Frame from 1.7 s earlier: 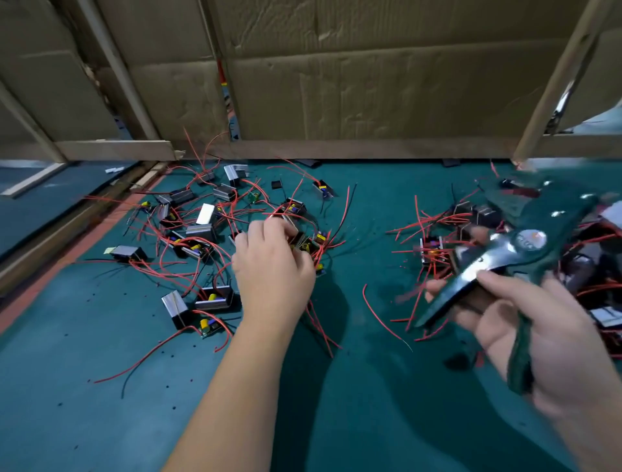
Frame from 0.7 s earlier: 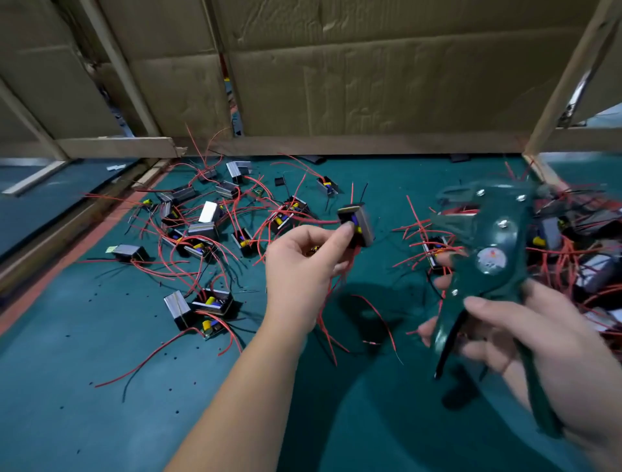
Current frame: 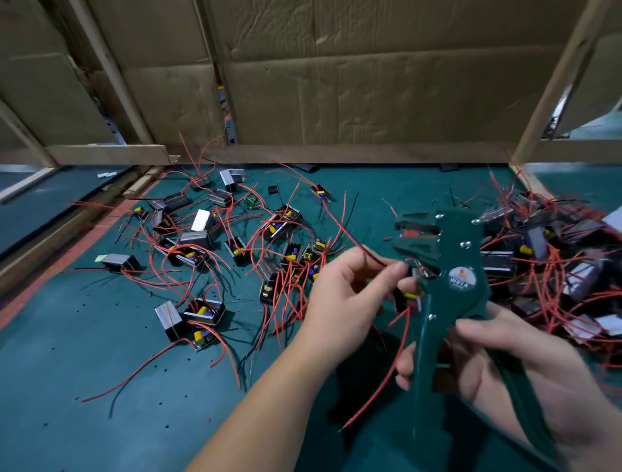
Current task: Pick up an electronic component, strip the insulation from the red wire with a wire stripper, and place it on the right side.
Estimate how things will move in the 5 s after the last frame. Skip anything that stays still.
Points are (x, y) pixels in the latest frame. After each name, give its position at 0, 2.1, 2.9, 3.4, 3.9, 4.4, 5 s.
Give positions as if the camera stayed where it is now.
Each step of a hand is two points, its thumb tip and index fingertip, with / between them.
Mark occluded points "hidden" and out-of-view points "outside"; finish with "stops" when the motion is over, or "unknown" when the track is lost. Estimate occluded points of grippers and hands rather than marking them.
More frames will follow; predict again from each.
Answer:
black and silver wired component: (408, 287) (317, 290) (319, 292) (324, 293) hidden hidden hidden
left hand: (405, 265)/(400, 275) (349, 233)/(344, 244) (352, 235)/(346, 246) (351, 217)/(351, 245) unknown

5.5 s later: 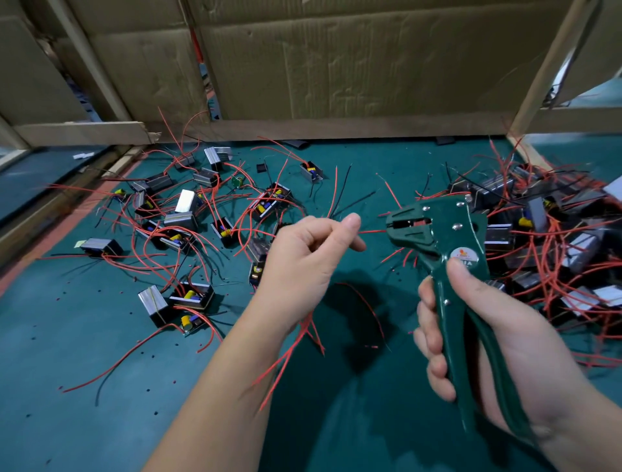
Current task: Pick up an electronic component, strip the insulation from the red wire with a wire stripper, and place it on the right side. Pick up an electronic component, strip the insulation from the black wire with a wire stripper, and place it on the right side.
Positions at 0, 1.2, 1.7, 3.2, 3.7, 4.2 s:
green wire stripper: (460, 272) hidden hidden hidden hidden (482, 256)
black and silver wired component: hidden (284, 232) hidden hidden (336, 277) (350, 280)

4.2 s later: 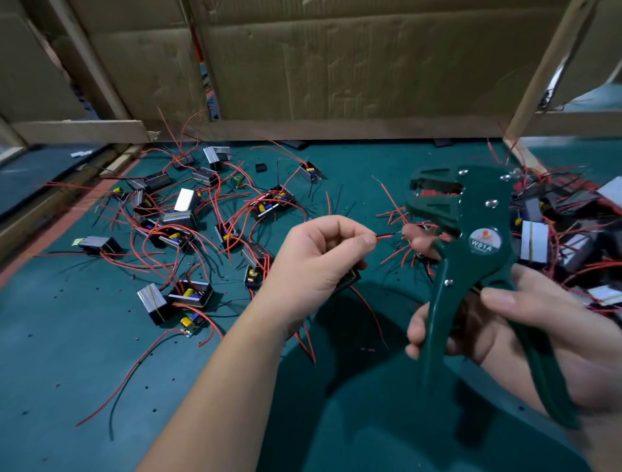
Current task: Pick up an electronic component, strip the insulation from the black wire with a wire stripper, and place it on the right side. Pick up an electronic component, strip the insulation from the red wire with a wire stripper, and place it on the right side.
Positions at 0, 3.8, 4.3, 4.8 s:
green wire stripper: (478, 255) hidden (422, 281) hidden
black and silver wired component: (348, 277) (341, 271) (359, 261) (581, 223)
left hand: (374, 238)/(376, 247) (356, 215)/(355, 233) (289, 182)/(360, 195) unknown

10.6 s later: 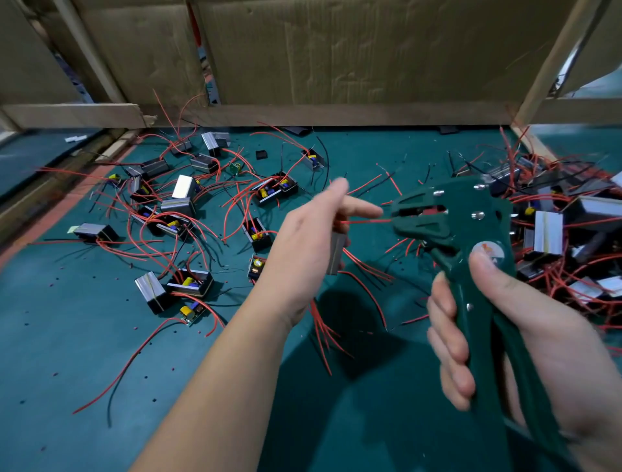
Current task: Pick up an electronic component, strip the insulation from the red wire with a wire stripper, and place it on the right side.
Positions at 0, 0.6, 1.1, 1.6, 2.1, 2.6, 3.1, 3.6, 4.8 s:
green wire stripper: hidden (481, 241) (467, 252) (413, 220) (422, 199) (419, 214) (431, 233) (440, 250) (479, 240)
black and silver wired component: hidden (394, 200) (395, 234) (395, 234) (378, 234) hidden hidden hidden hidden
black and silver wired component: (269, 191) (269, 191) (269, 191) (269, 191) (269, 191) (269, 191) (276, 179) (277, 163) (363, 298)

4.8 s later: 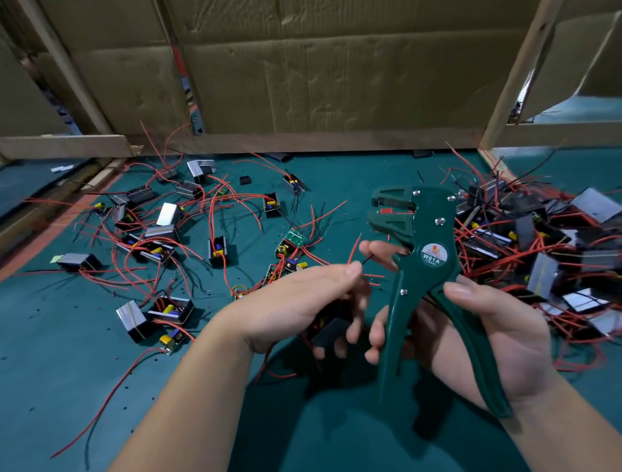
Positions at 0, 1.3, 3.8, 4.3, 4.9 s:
green wire stripper: (429, 267) (403, 293) hidden (406, 277) (435, 266)
black and silver wired component: (330, 323) (292, 251) hidden (309, 263) (399, 260)
left hand: (367, 263)/(361, 316) (335, 230)/(340, 239) unknown
right hand: (435, 284)/(360, 252) (406, 286)/(353, 310) unknown

